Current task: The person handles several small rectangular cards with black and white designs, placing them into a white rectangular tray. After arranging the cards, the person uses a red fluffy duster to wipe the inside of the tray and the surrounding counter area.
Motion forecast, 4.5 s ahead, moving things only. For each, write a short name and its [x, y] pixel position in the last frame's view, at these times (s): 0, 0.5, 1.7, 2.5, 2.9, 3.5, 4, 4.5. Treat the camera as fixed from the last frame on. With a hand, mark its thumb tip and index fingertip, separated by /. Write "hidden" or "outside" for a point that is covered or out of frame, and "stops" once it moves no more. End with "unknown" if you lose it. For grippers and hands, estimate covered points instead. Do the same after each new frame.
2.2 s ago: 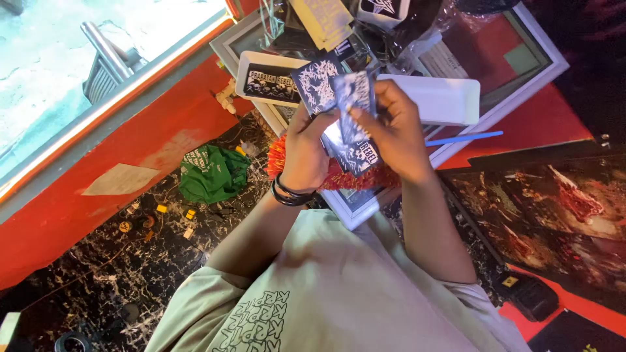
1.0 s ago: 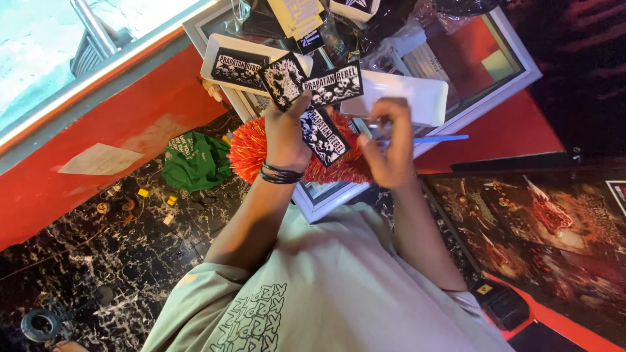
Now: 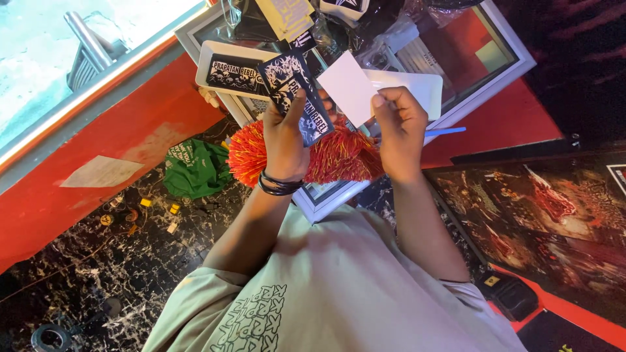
stack of black and white cards: [293, 93] [299, 98] [251, 113] [310, 101] [306, 105] [293, 100] [282, 98] [286, 102]
Prapatan Rebel skull card: [349, 88] [361, 110] [267, 1] [285, 21] stops
Prapatan Rebel skull card: [309, 115] [315, 121] [267, 131] [381, 97] [362, 119] [340, 116] [332, 128] [341, 130]
Prapatan Rebel skull card: hidden hidden hidden [323, 124] [318, 129] [312, 126] [317, 115] [348, 124]
left hand: [304, 94]/[310, 93] [312, 94]/[317, 92] [263, 117]/[275, 108] [324, 110]/[324, 101] [317, 110]/[316, 101] [311, 115]/[305, 101] [317, 111]/[307, 101] [300, 103]/[300, 103]
right hand: [379, 97]/[372, 104] [365, 126]/[347, 125] outside [379, 102]/[375, 88] [378, 115]/[363, 129] [335, 122]/[341, 118] [324, 122]/[325, 117] [350, 131]/[348, 126]

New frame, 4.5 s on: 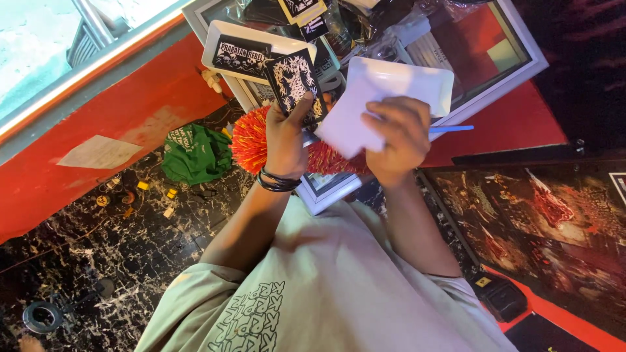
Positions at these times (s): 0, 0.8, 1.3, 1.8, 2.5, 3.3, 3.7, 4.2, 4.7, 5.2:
stack of black and white cards: [295, 88] [293, 111] [300, 91] [349, 98] [349, 112] [337, 95] [300, 89] [270, 114] [302, 82] [370, 103]
Prapatan Rebel skull card: [352, 119] outside hidden hidden hidden hidden hidden hidden hidden hidden
Prapatan Rebel skull card: [360, 113] outside hidden hidden hidden hidden hidden hidden hidden hidden
black card with ornate white logo: hidden hidden [325, 82] [399, 100] [447, 90] [377, 105] [384, 94] outside outside hidden
left hand: [310, 90]/[310, 90] [297, 118]/[301, 111] [331, 104]/[320, 86] [337, 106]/[354, 100] [335, 113]/[358, 93] [360, 111]/[348, 93] [312, 92]/[300, 77] [282, 116]/[272, 109] [320, 93]/[302, 74] [387, 118]/[364, 81]
right hand: [361, 120]/[359, 116] outside [330, 91]/[335, 94] [405, 108]/[406, 112] [447, 103]/[456, 107] [368, 110]/[373, 107] [385, 93]/[406, 79] outside [314, 84]/[317, 93] [380, 117]/[380, 131]

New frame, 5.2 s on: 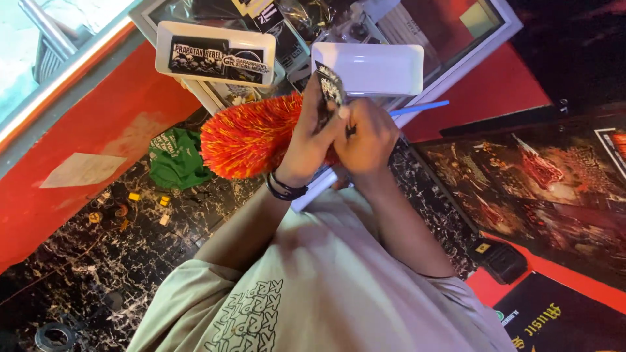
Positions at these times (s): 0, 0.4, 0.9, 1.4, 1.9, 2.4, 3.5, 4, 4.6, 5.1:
stack of black and white cards: [332, 93] [320, 113] [300, 100] [283, 105] [265, 105] [246, 121] [299, 109] [296, 123] [315, 124] [250, 105]
black card with ornate white logo: hidden hidden [348, 126] [339, 99] [324, 102] outside stops
left hand: [349, 107]/[324, 70] [311, 88]/[330, 81] [309, 100]/[313, 91] [293, 99]/[291, 83] [282, 98]/[272, 74] [245, 112]/[249, 101] [308, 102]/[303, 83] [306, 105]/[303, 95] [313, 125]/[316, 121] [266, 105]/[269, 98]
right hand: [344, 107]/[347, 120] [327, 130]/[344, 98] [357, 129]/[353, 128] [335, 116]/[342, 103] [313, 120]/[326, 105] outside [310, 112]/[318, 100] [309, 119]/[314, 109] [327, 117]/[336, 113] [306, 99]/[311, 91]

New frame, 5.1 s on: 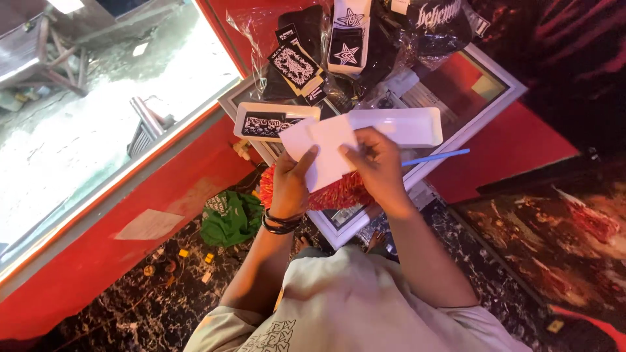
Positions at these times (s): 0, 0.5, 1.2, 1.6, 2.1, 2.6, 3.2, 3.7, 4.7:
stack of black and white cards: [305, 149] [292, 139] [292, 129] [280, 142] [279, 153] [287, 140] [308, 142] [316, 133] [315, 138]
black card with ornate white logo: [334, 147] [339, 130] [339, 123] [332, 108] [284, 56] [293, 62] stops
black card with ornate white logo: hidden hidden hidden hidden hidden hidden [347, 149] [357, 140] [365, 147]
left hand: [317, 148]/[319, 143] [298, 131]/[302, 122] [295, 124]/[299, 111] [284, 135]/[290, 130] [281, 149]/[285, 140] [295, 144]/[295, 129] [319, 141]/[319, 141] [317, 138]/[314, 145] [322, 136]/[324, 129]
right hand: [347, 142]/[351, 137] [355, 129]/[344, 139] [346, 127]/[337, 135] [332, 107]/[337, 100] [278, 72]/[293, 62] [304, 149]/[316, 143] [357, 148]/[358, 149] [360, 150]/[357, 154] [387, 144]/[371, 149]

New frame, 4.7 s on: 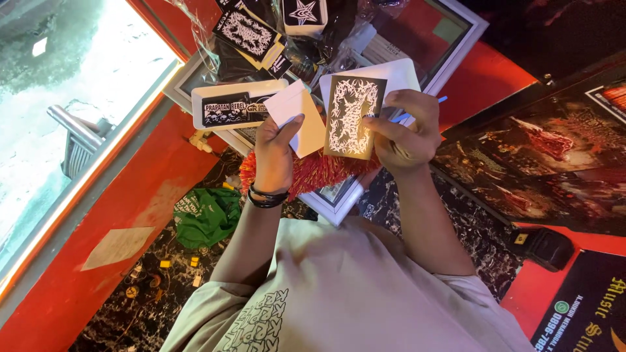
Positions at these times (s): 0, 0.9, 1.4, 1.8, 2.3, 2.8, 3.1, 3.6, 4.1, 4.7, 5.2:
stack of black and white cards: [296, 118] [259, 147] [236, 161] [289, 116] [317, 108] [313, 106] [332, 105] [326, 110] [275, 133] [239, 155] [287, 128]
black card with ornate white logo: [354, 117] [300, 65] [235, 30] [247, 35] [247, 35] [247, 35] [247, 35] [247, 35] [247, 35] hidden hidden
black card with ornate white logo: hidden hidden hidden hidden [361, 128] [376, 90] [390, 89] [394, 92] [314, 92] [236, 30] [244, 32]
left hand: [304, 114]/[305, 106] [261, 145]/[258, 133] [239, 159]/[239, 160] [309, 110]/[299, 100] [319, 108]/[325, 99] [312, 109]/[320, 108] [318, 116]/[352, 97] [326, 116]/[337, 119] [271, 129]/[275, 130] [236, 151]/[241, 147] [289, 118]/[291, 106]
right hand: [381, 111]/[366, 119] [303, 70]/[305, 66] [236, 53]/[243, 39] [298, 131]/[315, 113] [374, 132]/[374, 127] [386, 101]/[385, 102] [402, 99]/[403, 94] [409, 102]/[411, 96] [335, 101]/[331, 98] [235, 53]/[239, 41] [319, 110]/[326, 111]

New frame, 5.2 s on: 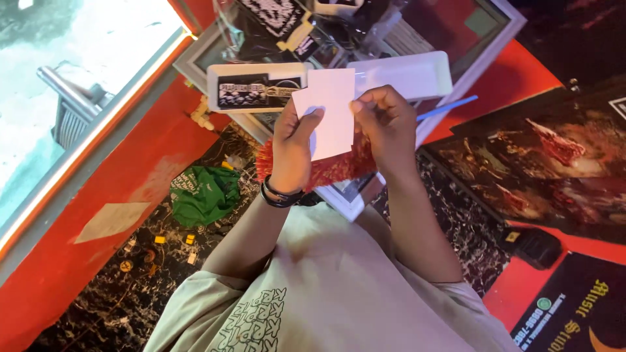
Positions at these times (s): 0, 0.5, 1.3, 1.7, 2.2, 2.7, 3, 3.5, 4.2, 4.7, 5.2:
stack of black and white cards: [319, 119] [350, 112] [372, 96] [402, 79] [336, 109] [276, 139] [278, 109] [368, 91] [343, 105] [378, 114] [363, 118]
black card with ornate white logo: [332, 108] [412, 85] [434, 70] [494, 98] [401, 67] outside [271, 3] stops
black card with ornate white logo: hidden hidden hidden hidden hidden hidden hidden [388, 94] [416, 103] [451, 84] [436, 91]
left hand: [323, 109]/[326, 96] [341, 99]/[350, 85] [374, 98]/[387, 80] [393, 81]/[448, 84] [328, 107]/[327, 120] [263, 132]/[271, 125] [268, 103]/[280, 104] [375, 80]/[378, 94] [340, 102]/[346, 109] [369, 134]/[399, 125] [359, 134]/[393, 130]
right hand: [353, 102]/[359, 104] [413, 104]/[411, 112] [435, 94]/[445, 83] [532, 95]/[504, 98] [411, 79]/[409, 76] [252, 8]/outside [294, 88]/[303, 79] [393, 100]/[397, 107] [436, 98]/[422, 114] [442, 102]/[452, 94] [435, 107]/[440, 99]

